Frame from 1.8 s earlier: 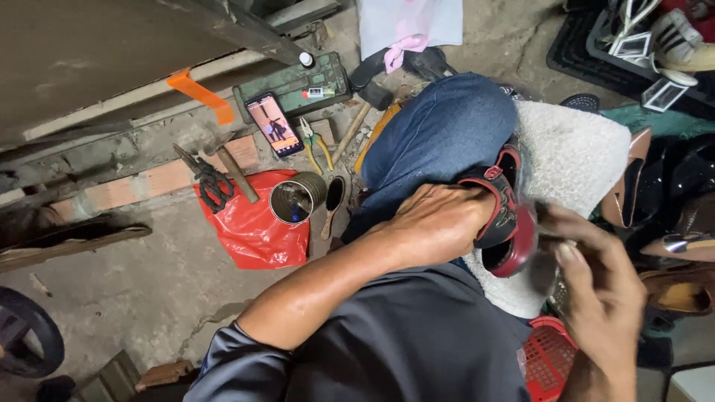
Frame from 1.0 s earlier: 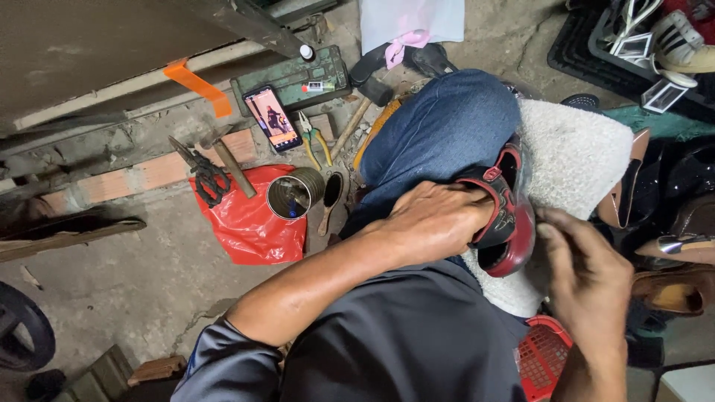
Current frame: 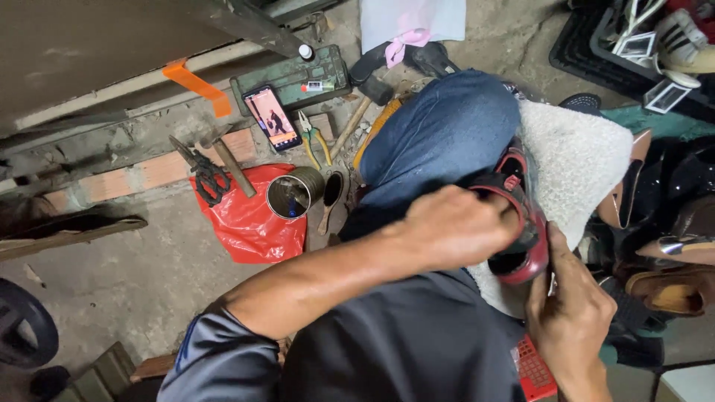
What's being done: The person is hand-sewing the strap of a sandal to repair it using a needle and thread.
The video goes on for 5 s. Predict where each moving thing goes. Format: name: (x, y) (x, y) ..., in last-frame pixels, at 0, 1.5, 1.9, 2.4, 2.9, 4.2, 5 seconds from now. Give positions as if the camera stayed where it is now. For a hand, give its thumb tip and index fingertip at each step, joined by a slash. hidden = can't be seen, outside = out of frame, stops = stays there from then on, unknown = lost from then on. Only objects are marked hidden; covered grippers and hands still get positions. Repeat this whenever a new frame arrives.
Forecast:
black and red sandal: (518, 218) (499, 211) (502, 209) (493, 214) (485, 215) (513, 216) (531, 212)
sewing awl needle: hidden hidden hidden hidden hidden (489, 221) (391, 177)
left hand: (489, 232)/(490, 224) (463, 227)/(469, 219) (467, 225)/(472, 219) (448, 225)/(464, 210) (445, 226)/(425, 210) (465, 228)/(483, 213) (391, 202)/(379, 220)
right hand: (541, 268)/(556, 230) (592, 274)/(578, 263) (535, 239)/(547, 212) (560, 249)/(553, 235) (542, 254)/(536, 234) (489, 266)/(566, 220) (569, 259)/(560, 268)

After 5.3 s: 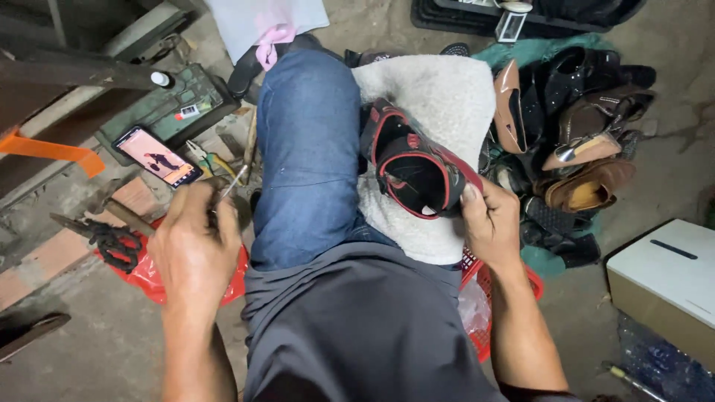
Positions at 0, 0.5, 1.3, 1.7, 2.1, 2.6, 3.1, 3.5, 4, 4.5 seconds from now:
black and red sandal: (416, 165) (416, 164) (409, 162) (415, 162) (392, 178) (390, 180) (388, 182) (402, 178) (399, 178) (429, 166)
sewing awl needle: (232, 184) hidden hidden hidden (416, 256) (413, 257) (411, 255) (420, 256) (424, 251) hidden
black sewing thread: (318, 181) (313, 188) (304, 200) (341, 194) (384, 187) (446, 177) hidden hidden hidden hidden
left hand: (229, 200)/(224, 195) (334, 209)/(323, 164) (211, 228)/(206, 211) (371, 236)/(384, 214) (399, 251)/(418, 226) (394, 251)/(412, 226) (390, 252)/(408, 223) (393, 255)/(413, 225) (395, 253)/(415, 219) (314, 227)/(324, 220)
right hand: (468, 187)/(464, 214) (467, 186)/(458, 209) (463, 188)/(445, 186) (467, 190)/(455, 185) (522, 178)/(508, 187) (497, 179)/(504, 183) (495, 201)/(490, 228) (436, 248)/(441, 187) (430, 236)/(438, 219) (472, 214)/(467, 187)

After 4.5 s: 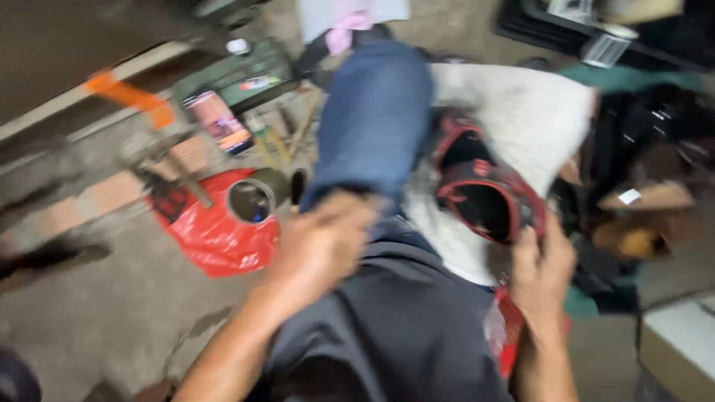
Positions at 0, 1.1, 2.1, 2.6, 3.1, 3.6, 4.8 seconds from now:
black and red sandal: (486, 181) (470, 172) (469, 176) (457, 192) (459, 184) (459, 188) (414, 185)
left hand: (368, 222)/(379, 216) (463, 240)/(488, 203) (447, 229)/(467, 195) (424, 233)/(446, 217) (438, 216)/(453, 205) (436, 221)/(438, 216) (381, 207)/(390, 194)
right hand: (524, 236)/(522, 208) (527, 214)/(502, 199) (499, 227)/(509, 210) (468, 245)/(489, 232) (473, 235)/(493, 220) (466, 246)/(490, 233) (456, 233)/(452, 210)

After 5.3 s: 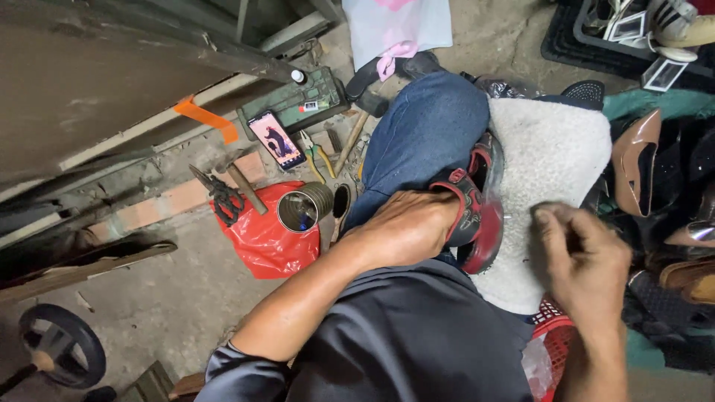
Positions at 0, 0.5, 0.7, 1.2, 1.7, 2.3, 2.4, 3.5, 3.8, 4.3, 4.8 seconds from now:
black and red sandal: (474, 207) (474, 207) (474, 209) (471, 208) (470, 215) (468, 212) (457, 204) (467, 217) (487, 211) (499, 208) (495, 206)
sewing awl needle: hidden hidden hidden hidden hidden hidden (406, 211) hidden hidden hidden (492, 260)
left hand: (442, 224)/(446, 221) (442, 223)/(448, 220) (443, 226)/(449, 223) (440, 224)/(445, 221) (429, 229)/(429, 222) (434, 232)/(427, 219) (425, 225)/(393, 213) (433, 238)/(446, 232) (461, 242)/(471, 239) (473, 229)/(462, 225) (462, 244)/(478, 226)
right hand: (544, 220)/(545, 208) (573, 277)/(566, 267) (526, 242)/(529, 218) (518, 250)/(526, 211) (522, 254)/(545, 209) (514, 253)/(533, 214) (523, 248)/(543, 210) (451, 285)/(511, 225) (494, 270)/(521, 254) (507, 277)/(535, 276) (507, 277)/(535, 277)

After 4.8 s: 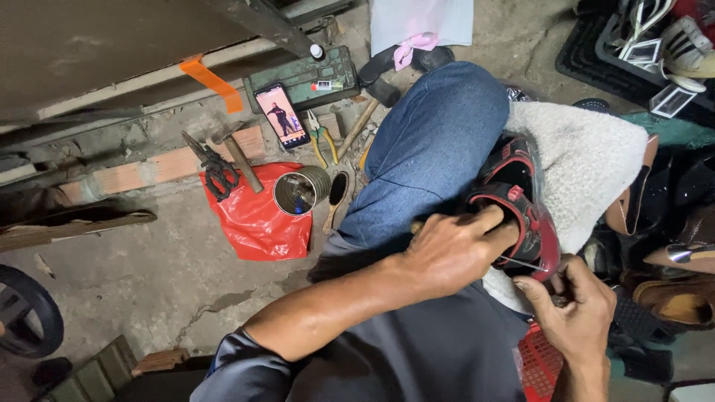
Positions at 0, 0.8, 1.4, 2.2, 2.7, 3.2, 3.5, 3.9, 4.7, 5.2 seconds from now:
black and red sandal: (518, 210) (522, 209) (534, 218) (524, 207) (520, 213) (518, 213) (517, 213) (519, 211) (515, 209) (531, 216)
sewing awl needle: (516, 262) (489, 255) hidden hidden (522, 290) (520, 291) (518, 289) (519, 288) (525, 285) (536, 273)
black sewing thread: hidden hidden hidden hidden hidden (567, 241) hidden hidden hidden (487, 229)
left hand: (486, 244)/(505, 228) (491, 265)/(497, 260) (266, 185)/(257, 167) (501, 255)/(507, 248) (503, 266)/(521, 260) (498, 268)/(516, 260) (495, 265)/(512, 260) (497, 268)/(515, 261) (498, 264)/(507, 254) (424, 227)/(457, 198)
right hand: (518, 281)/(545, 283) (533, 279)/(559, 297) (555, 284)/(579, 289) (547, 280)/(564, 275) (627, 262)/(619, 272) (564, 259)/(580, 236) (596, 275)/(586, 286) (531, 296)/(562, 244) (529, 281)/(540, 258) (585, 275)/(576, 239)

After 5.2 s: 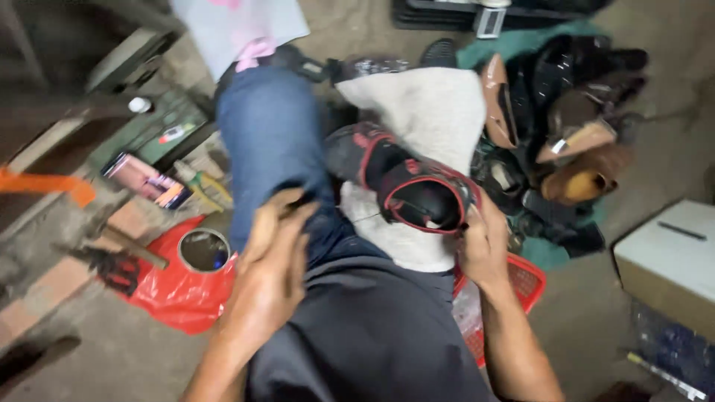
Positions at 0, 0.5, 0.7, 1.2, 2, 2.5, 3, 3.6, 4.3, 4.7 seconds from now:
black and red sandal: (407, 182) (389, 177) (383, 176) (386, 179) (390, 188) (387, 194) (390, 185) (375, 199) (369, 199) (369, 198)
sewing awl needle: (414, 241) (409, 227) (424, 213) (420, 195) hidden hidden hidden hidden hidden hidden
left hand: (301, 246)/(315, 206) (363, 271)/(388, 230) (381, 265)/(409, 227) (390, 244)/(406, 206) (362, 242)/(378, 213) (377, 242)/(383, 226) (371, 226)/(379, 213) (359, 228)/(362, 216) (351, 224)/(357, 216) (351, 229)/(357, 219)
right hand: (467, 214)/(451, 184) (460, 212)/(446, 216) (444, 219)/(441, 213) (449, 206)/(429, 203) (421, 227)/(429, 209) (417, 240)/(431, 216) (415, 245)/(429, 208) (431, 236)/(428, 223) (419, 222)/(416, 198) (424, 230)/(419, 190)

